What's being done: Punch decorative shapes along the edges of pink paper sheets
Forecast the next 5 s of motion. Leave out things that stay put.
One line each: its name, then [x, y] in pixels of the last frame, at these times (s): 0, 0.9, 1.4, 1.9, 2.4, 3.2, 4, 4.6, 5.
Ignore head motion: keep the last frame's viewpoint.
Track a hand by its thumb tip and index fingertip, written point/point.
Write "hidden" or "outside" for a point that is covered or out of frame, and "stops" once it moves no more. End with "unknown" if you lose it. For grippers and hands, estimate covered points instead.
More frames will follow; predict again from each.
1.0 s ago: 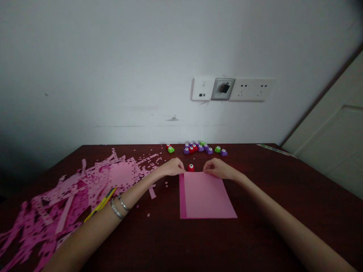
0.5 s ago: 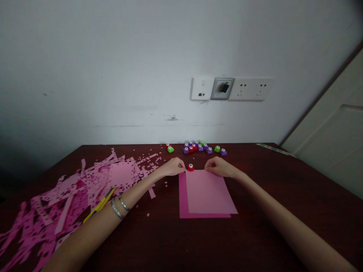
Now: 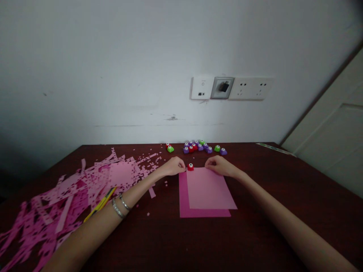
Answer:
left hand: [185, 170]/[186, 172] [187, 168]/[186, 170] [187, 168]/[186, 171] [186, 167]/[186, 170] [186, 167]/[186, 170] [193, 164]/[185, 167] [193, 168]/[188, 170] [194, 169]/[187, 169] [195, 166]/[190, 165]
right hand: [208, 166]/[206, 169] [207, 165]/[206, 168] [207, 165]/[206, 167] [208, 165]/[206, 167] [208, 165]/[207, 168] [193, 159]/[199, 168] [187, 162]/[198, 169] [188, 163]/[199, 170] [196, 163]/[200, 166]

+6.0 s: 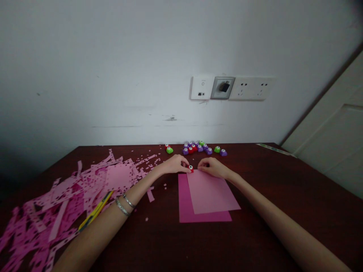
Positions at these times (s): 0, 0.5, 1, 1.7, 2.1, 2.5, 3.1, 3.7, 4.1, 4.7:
red craft punch: [191, 169] [190, 168] [191, 164] [194, 163] [201, 159] [237, 162] [244, 166] stops
left hand: [192, 171]/[190, 169] [191, 170]/[189, 168] [191, 166]/[190, 164] [194, 166]/[194, 165] [189, 156]/[190, 157] [166, 145]/[170, 147] [165, 148]/[168, 151] [166, 148]/[169, 151] [175, 152]/[176, 154] [185, 153]/[183, 151]
right hand: [199, 168]/[198, 170] [200, 170]/[198, 171] [196, 165]/[194, 160] [195, 166]/[193, 163] [203, 161]/[202, 159] [239, 166]/[238, 162] [247, 167]/[248, 162] [205, 160]/[207, 165] [207, 158]/[209, 163] [208, 157]/[210, 163]

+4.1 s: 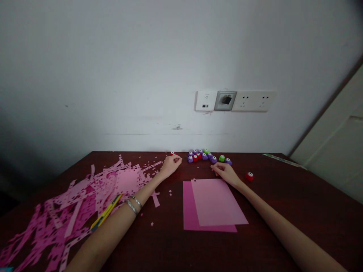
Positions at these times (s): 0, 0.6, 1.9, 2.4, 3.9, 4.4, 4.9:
purple craft punch: [191, 159] [191, 158] [197, 166] [198, 169] [198, 174] stops
left hand: [181, 159]/[182, 161] [190, 161]/[188, 159] [196, 169]/[195, 167] [197, 173]/[196, 170] [195, 186]/[193, 182] [194, 181]/[191, 181] [192, 179]/[190, 180]
right hand: [212, 166]/[214, 172] [213, 165]/[215, 171] [205, 169]/[203, 165] [200, 172]/[198, 169] [212, 182]/[210, 178] [212, 181]/[212, 182] [211, 178]/[212, 181]

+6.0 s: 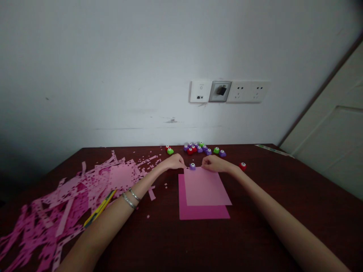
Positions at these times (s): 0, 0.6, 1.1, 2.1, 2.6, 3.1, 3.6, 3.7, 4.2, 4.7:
light pink paper sheet: [205, 186] [206, 185] [206, 186] [206, 186] [206, 186] [207, 186] [206, 186] [207, 187] [205, 191] [203, 195]
purple craft punch: [192, 166] [192, 166] [192, 166] [192, 167] [192, 167] [192, 166] [192, 166] [193, 164] [225, 163] [244, 175]
left hand: [186, 168]/[183, 170] [187, 168]/[184, 170] [189, 157]/[181, 163] [198, 166]/[188, 168] [196, 169]/[191, 169] [203, 200]/[200, 184] [203, 201]/[199, 185] [205, 204]/[199, 186] [204, 211]/[197, 190] [202, 214]/[195, 194]
right hand: [204, 166]/[205, 169] [204, 166]/[205, 169] [199, 158]/[206, 163] [187, 165]/[198, 171] [191, 164]/[199, 167] [195, 169]/[193, 162] [194, 168]/[193, 166] [195, 167]/[194, 164] [225, 167]/[226, 164] [245, 179]/[245, 175]

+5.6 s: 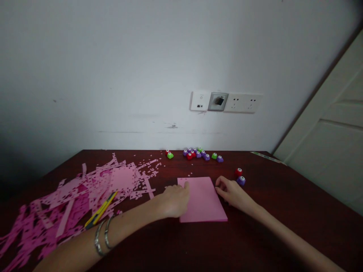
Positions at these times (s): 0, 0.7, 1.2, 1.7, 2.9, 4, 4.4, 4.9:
green craft punch: [170, 155] [170, 155] [170, 155] [172, 154] [192, 162] [190, 173] stops
left hand: [181, 202]/[188, 183] [173, 165]/[174, 163] [172, 158]/[169, 159] [174, 156]/[170, 158] [191, 166]/[192, 161] [185, 179]/[181, 176] [182, 184]/[179, 179] [182, 183]/[180, 179]
right hand: [217, 188]/[218, 188] [208, 171]/[211, 174] [199, 163]/[203, 166] [198, 163]/[201, 166] [193, 166]/[190, 160] [197, 176]/[194, 172] [200, 179]/[201, 179] [200, 179]/[202, 179]

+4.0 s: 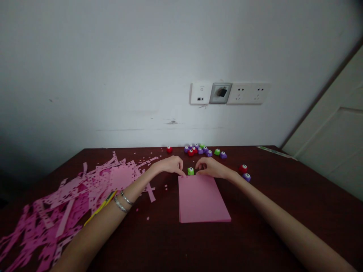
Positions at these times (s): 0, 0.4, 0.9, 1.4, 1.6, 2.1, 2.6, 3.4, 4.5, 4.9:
left hand: [186, 177]/[181, 174] [182, 182]/[180, 177] [182, 181]/[180, 177] [184, 179]/[180, 178] [183, 178]/[179, 178] [183, 177]/[178, 177] [184, 175]/[178, 176] [184, 173]/[179, 175] [187, 160]/[180, 167] [195, 167]/[185, 172]
right hand: [198, 174]/[195, 170] [201, 177]/[203, 176] [201, 176]/[204, 177] [202, 175]/[204, 176] [202, 174]/[204, 176] [204, 175]/[204, 177] [204, 173]/[204, 176] [203, 170]/[202, 173] [189, 166]/[201, 172] [189, 170]/[196, 176]

